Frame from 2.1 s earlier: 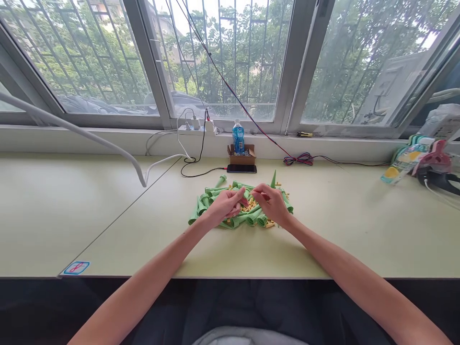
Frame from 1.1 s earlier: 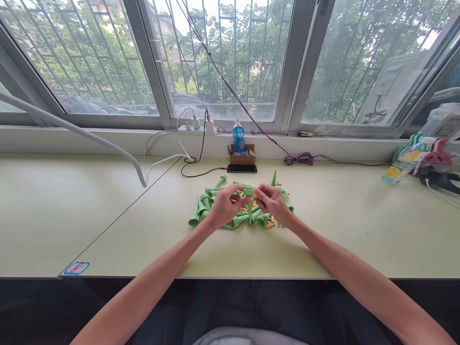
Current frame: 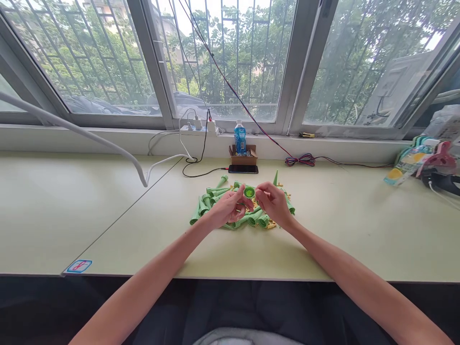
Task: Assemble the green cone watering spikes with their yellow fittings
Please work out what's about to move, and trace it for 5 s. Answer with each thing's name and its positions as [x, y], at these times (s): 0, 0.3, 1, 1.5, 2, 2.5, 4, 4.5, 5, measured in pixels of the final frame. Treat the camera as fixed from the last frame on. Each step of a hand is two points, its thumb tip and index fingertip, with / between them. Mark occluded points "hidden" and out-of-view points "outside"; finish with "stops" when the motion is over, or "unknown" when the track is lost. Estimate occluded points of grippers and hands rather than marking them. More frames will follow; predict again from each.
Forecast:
left hand: [248, 186]/[252, 208] [246, 185]/[253, 207] [253, 199]/[245, 208] [252, 203]/[257, 196] [252, 196]/[250, 187] [250, 189]/[252, 210] [255, 203]/[251, 201] [252, 193]/[248, 193] [249, 186]/[250, 208]

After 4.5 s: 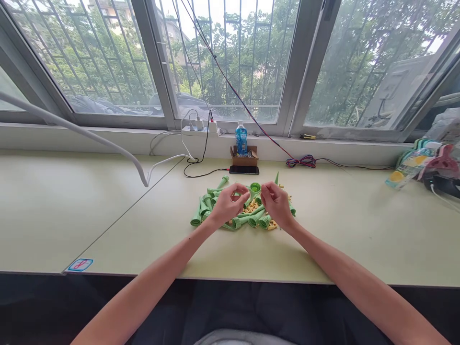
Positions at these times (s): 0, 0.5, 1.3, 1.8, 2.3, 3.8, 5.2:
green cone watering spike: [255, 189] [250, 198] [250, 194] [250, 191] [251, 194] stops
left hand: [253, 194]/[249, 194] [250, 187]/[251, 208] [254, 197]/[245, 207] [257, 204]/[250, 204] [254, 204]/[252, 202] [257, 202]/[248, 204] [251, 186]/[254, 209]
right hand: [262, 186]/[262, 196] [257, 194]/[256, 201] [256, 194]/[258, 201] [256, 193]/[259, 202] [255, 193]/[258, 200] [259, 191]/[261, 199] [259, 191]/[260, 198]

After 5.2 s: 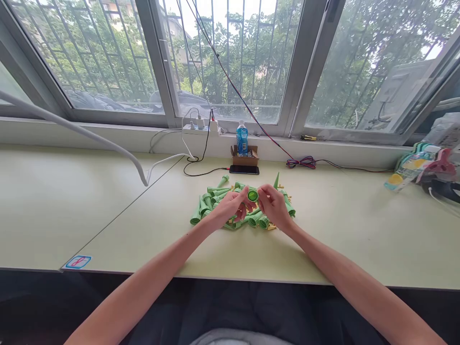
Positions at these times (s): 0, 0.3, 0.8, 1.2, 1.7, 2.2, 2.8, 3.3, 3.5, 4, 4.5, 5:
left hand: [251, 186]/[254, 209] [252, 191]/[251, 209] [255, 202]/[247, 210] [256, 206]/[255, 204] [253, 201]/[257, 194] [254, 193]/[249, 208] [257, 203]/[248, 204] [254, 201]/[259, 196] [255, 199]/[257, 191] [253, 190]/[252, 203] [253, 194]/[250, 205] [255, 199]/[254, 206]

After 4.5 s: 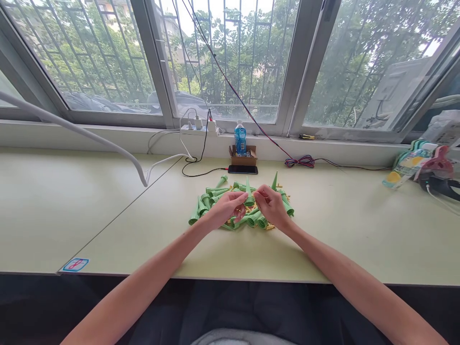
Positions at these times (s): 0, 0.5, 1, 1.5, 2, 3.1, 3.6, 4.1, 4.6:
green cone watering spike: [249, 194] [248, 188] [249, 189] [245, 191] [242, 195] [239, 188] [247, 188] stops
left hand: [252, 194]/[249, 205] [254, 199]/[253, 205] [254, 203]/[251, 205] [252, 199]/[254, 196] [251, 199]/[255, 194] [248, 195]/[248, 192] [245, 197]/[242, 191] [245, 201]/[243, 193] [242, 198]/[242, 198]
right hand: [254, 194]/[258, 201] [254, 194]/[260, 201] [254, 193]/[259, 201] [253, 194]/[254, 198] [250, 199]/[251, 202] [253, 194]/[253, 189] [258, 189]/[258, 193] [258, 192]/[258, 197] [258, 193]/[258, 198]

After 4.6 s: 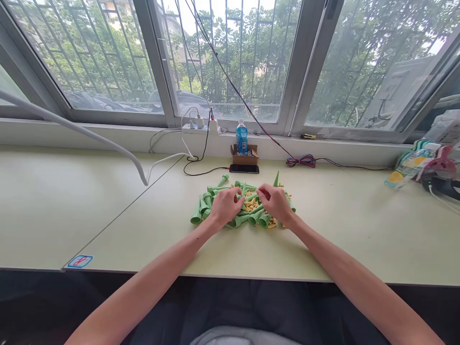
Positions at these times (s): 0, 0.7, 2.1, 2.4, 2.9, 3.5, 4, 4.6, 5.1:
small yellow fitting: hidden hidden [254, 200] [250, 193] [249, 195] [248, 192] [253, 190] stops
left hand: [243, 197]/[243, 197] [242, 189]/[240, 196] [247, 192]/[246, 199] [248, 189]/[246, 194] [249, 191]/[245, 202] [248, 189]/[245, 200] [244, 197]/[243, 195] [248, 201]/[246, 197] [243, 192]/[248, 190]
right hand: [259, 192]/[259, 197] [258, 198]/[260, 203] [257, 200]/[257, 205] [252, 197]/[251, 199] [251, 199]/[248, 201] [250, 198]/[248, 197] [256, 193]/[254, 193] stops

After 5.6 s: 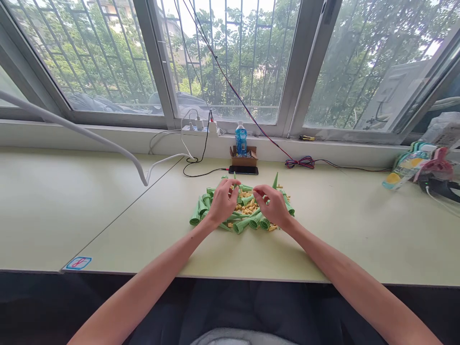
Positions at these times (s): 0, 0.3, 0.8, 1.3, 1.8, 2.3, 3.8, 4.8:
green cone watering spike: [234, 184] [235, 184] [235, 184] [236, 186] [237, 187] [237, 188] [242, 184] [243, 185]
right hand: [256, 193]/[252, 194] [255, 194]/[251, 195] [254, 195]/[251, 196] [251, 197]/[248, 198] [250, 198]/[247, 198] [251, 198]/[248, 198] [252, 194]/[254, 206] [253, 194]/[256, 209]

